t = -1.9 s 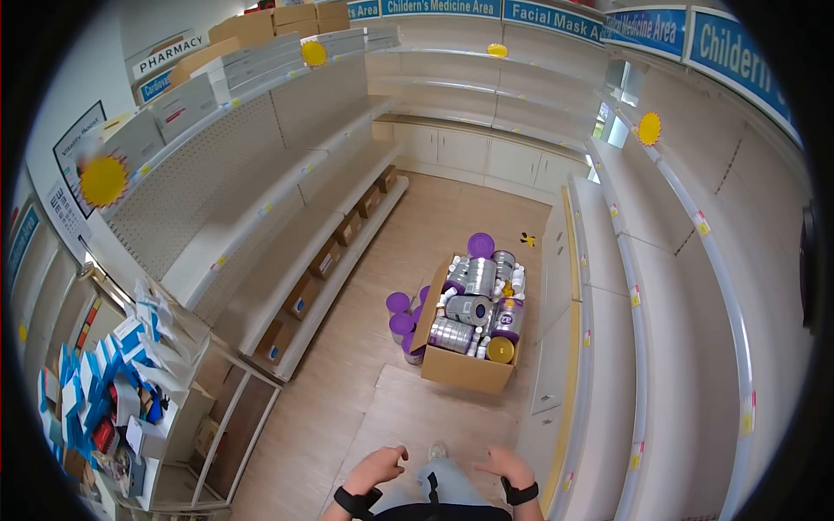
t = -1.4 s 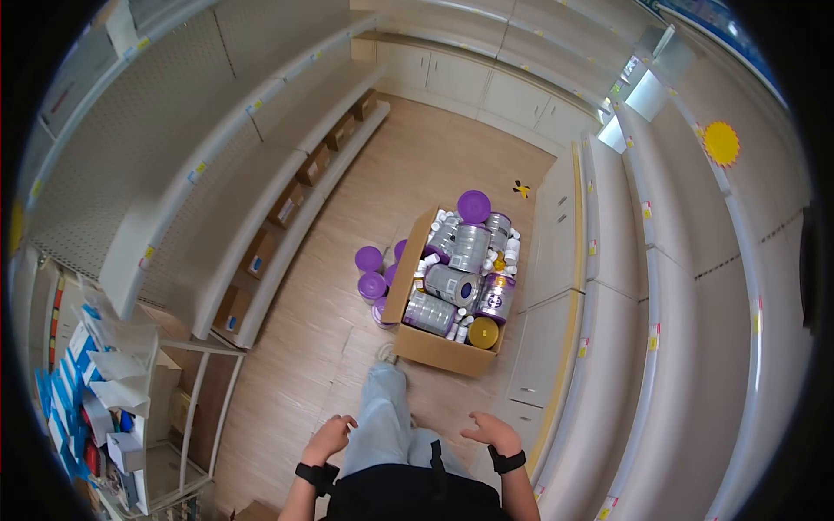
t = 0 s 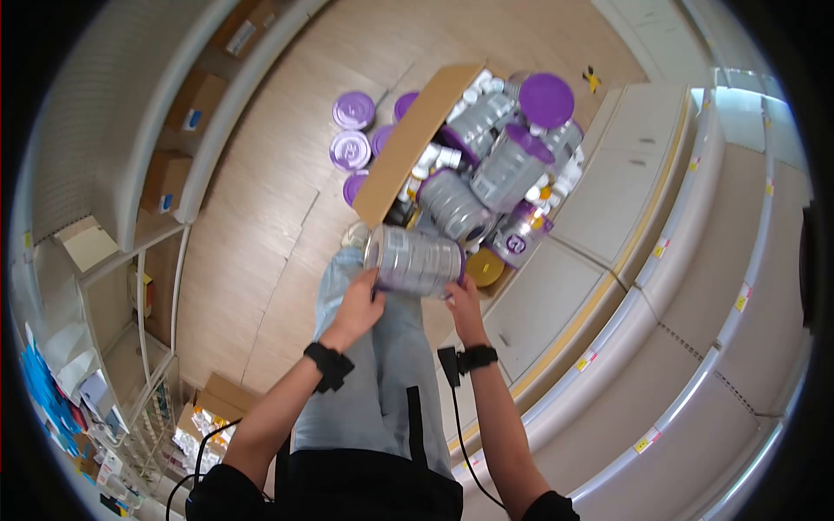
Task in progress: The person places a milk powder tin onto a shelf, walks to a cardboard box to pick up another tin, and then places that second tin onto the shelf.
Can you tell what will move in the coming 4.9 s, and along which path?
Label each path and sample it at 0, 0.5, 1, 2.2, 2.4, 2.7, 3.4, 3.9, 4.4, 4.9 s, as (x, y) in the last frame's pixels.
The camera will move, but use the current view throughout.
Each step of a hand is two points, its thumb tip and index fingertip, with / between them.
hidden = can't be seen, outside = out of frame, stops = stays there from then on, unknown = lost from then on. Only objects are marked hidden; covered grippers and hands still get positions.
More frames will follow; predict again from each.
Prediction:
silver milk powder tin with purple lid: (416, 262) (453, 331) (156, 491) outside outside outside outside outside outside outside
left hand: (381, 292)/(379, 269) (395, 410)/(378, 370) outside/(196, 491) outside outside outside outside outside outside outside
right hand: (448, 284)/(452, 271) (522, 373)/(540, 332) outside outside outside outside outside outside outside outside

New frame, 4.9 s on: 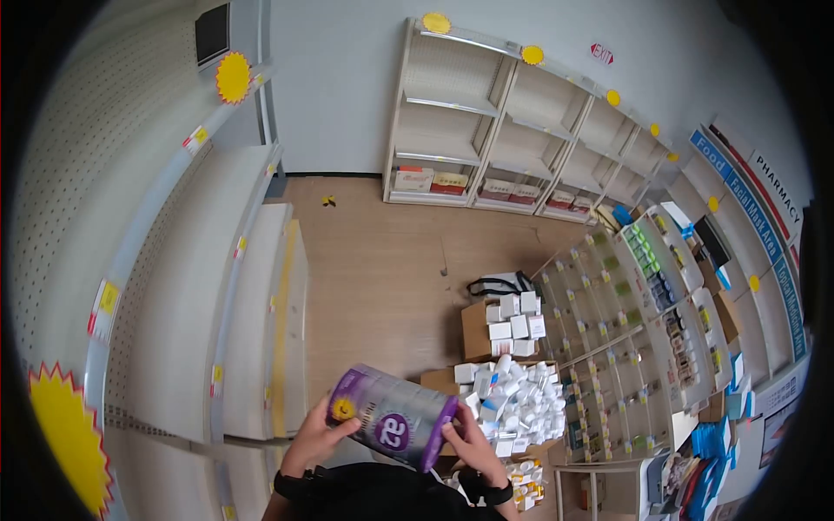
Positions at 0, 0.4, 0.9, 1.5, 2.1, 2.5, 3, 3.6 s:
silver milk powder tin with purple lid: (391, 417) (391, 324) (448, 207) (489, 152) (497, 128) (517, 132) (554, 140) (581, 142)
left hand: (362, 423)/(354, 395) (368, 324)/(357, 305) (437, 209)/(420, 194) (477, 142)/(471, 141) (480, 126)/(479, 127) (507, 127)/(505, 129) (542, 134)/(541, 136) (568, 138)/(567, 141)
right hand: (445, 428)/(453, 402) (421, 355)/(448, 316) (475, 228)/(480, 218) (501, 166)/(514, 169) (502, 127)/(516, 133) (524, 132)/(530, 142) (557, 138)/(564, 148) (580, 136)/(590, 144)

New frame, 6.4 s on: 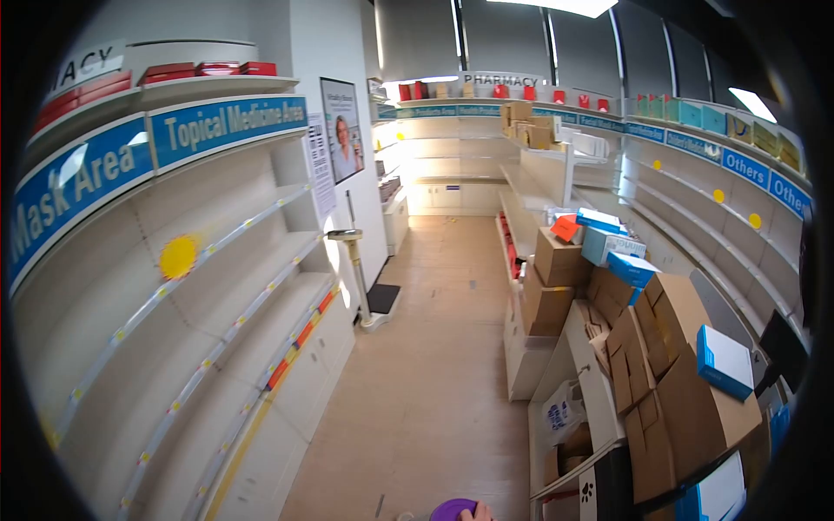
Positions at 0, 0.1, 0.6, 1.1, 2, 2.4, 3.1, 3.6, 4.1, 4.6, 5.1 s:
silver milk powder tin with purple lid: (450, 513) (447, 491) (385, 365) (406, 297) (415, 219) (413, 206) (429, 184) (429, 181) (424, 171) stops
left hand: outside/(399, 520) (414, 518)/(402, 494) (374, 398)/(367, 380) (384, 310)/(383, 303) (398, 216)/(396, 226) (400, 201)/(398, 208) (420, 181)/(418, 184) (422, 178)/(421, 181) (419, 167)/(416, 170) stops
right hand: outside/(463, 513) outside/(458, 492) (386, 381)/(404, 343) (414, 310)/(427, 289) (420, 230)/(429, 224) (419, 213)/(429, 203) (435, 188)/(441, 187) (433, 187)/(439, 183) (430, 177)/(434, 172) (430, 169)/(433, 167) (431, 168)/(433, 168)

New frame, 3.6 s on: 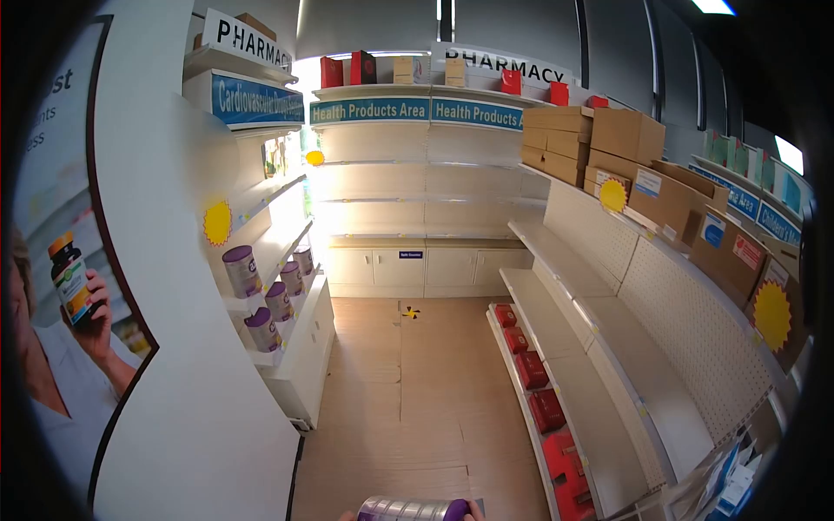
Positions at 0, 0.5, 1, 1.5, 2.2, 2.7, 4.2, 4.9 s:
silver milk powder tin with purple lid: (413, 511) (377, 403) (371, 325) (367, 288) (326, 244) (294, 240) (263, 250) (265, 251)
left hand: outside (346, 380)/(337, 384) (350, 307)/(343, 314) (349, 261)/(345, 263) (313, 234)/(309, 234) (294, 239)/(290, 241) (272, 217)/(264, 215) (268, 226)/(260, 223)
right hand: outside/(461, 512) (402, 427)/(412, 380) (387, 318)/(395, 301) (382, 277)/(388, 273) (336, 220)/(341, 220) (304, 215)/(301, 214) (267, 226)/(255, 230) (262, 231)/(252, 232)

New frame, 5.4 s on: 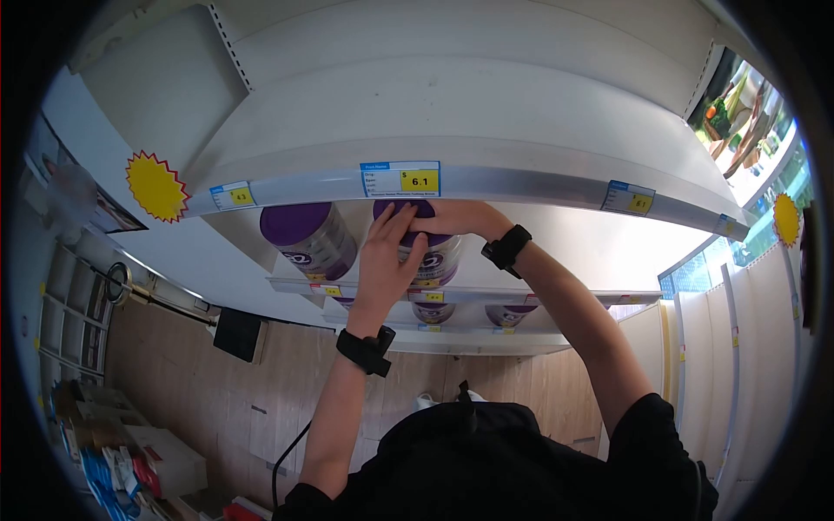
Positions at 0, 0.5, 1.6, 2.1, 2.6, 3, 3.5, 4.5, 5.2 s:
left hand: (420, 237)/(412, 208) (339, 304)/(347, 288) (236, 483)/(230, 478) (205, 476)/(202, 477) (137, 410)/(135, 412) (132, 426)/(131, 429) (106, 419)/(104, 419) (87, 378)/(85, 376) (73, 378)/(72, 376)
right hand: (411, 225)/(399, 194) (480, 241)/(473, 222) (264, 416)/(267, 412) (194, 424)/(196, 420) (140, 376)/(143, 374) (123, 391)/(125, 390) (98, 389)/(100, 388) (85, 359)/(85, 358) (75, 352)/(77, 352)

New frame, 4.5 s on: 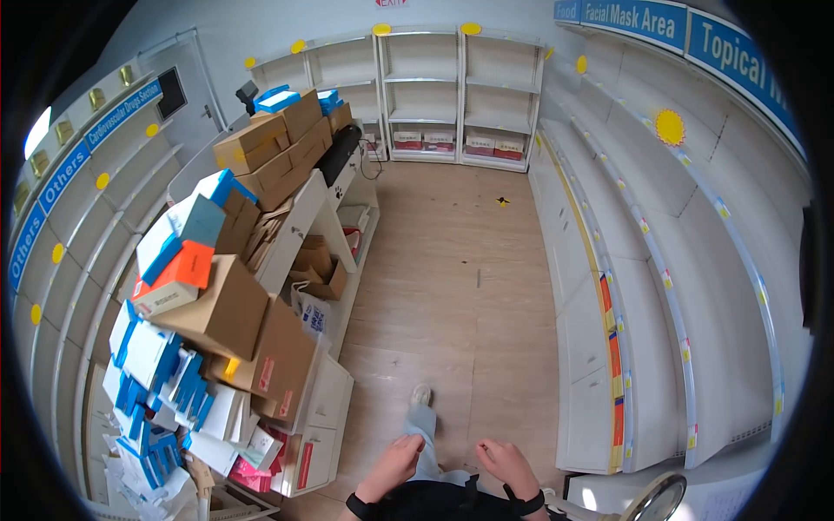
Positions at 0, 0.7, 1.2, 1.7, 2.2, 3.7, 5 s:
left hand: (413, 454)/(419, 448) (365, 247)/(371, 240) (401, 172)/(406, 169) (417, 143)/(422, 139) (407, 110)/(411, 107) (350, 97)/(349, 99) (279, 104)/(278, 105)
right hand: (480, 449)/(482, 447) (450, 252)/(453, 256) (465, 176)/(466, 179) (462, 140)/(463, 141) (440, 99)/(440, 101) (366, 87)/(366, 88) (288, 99)/(288, 100)

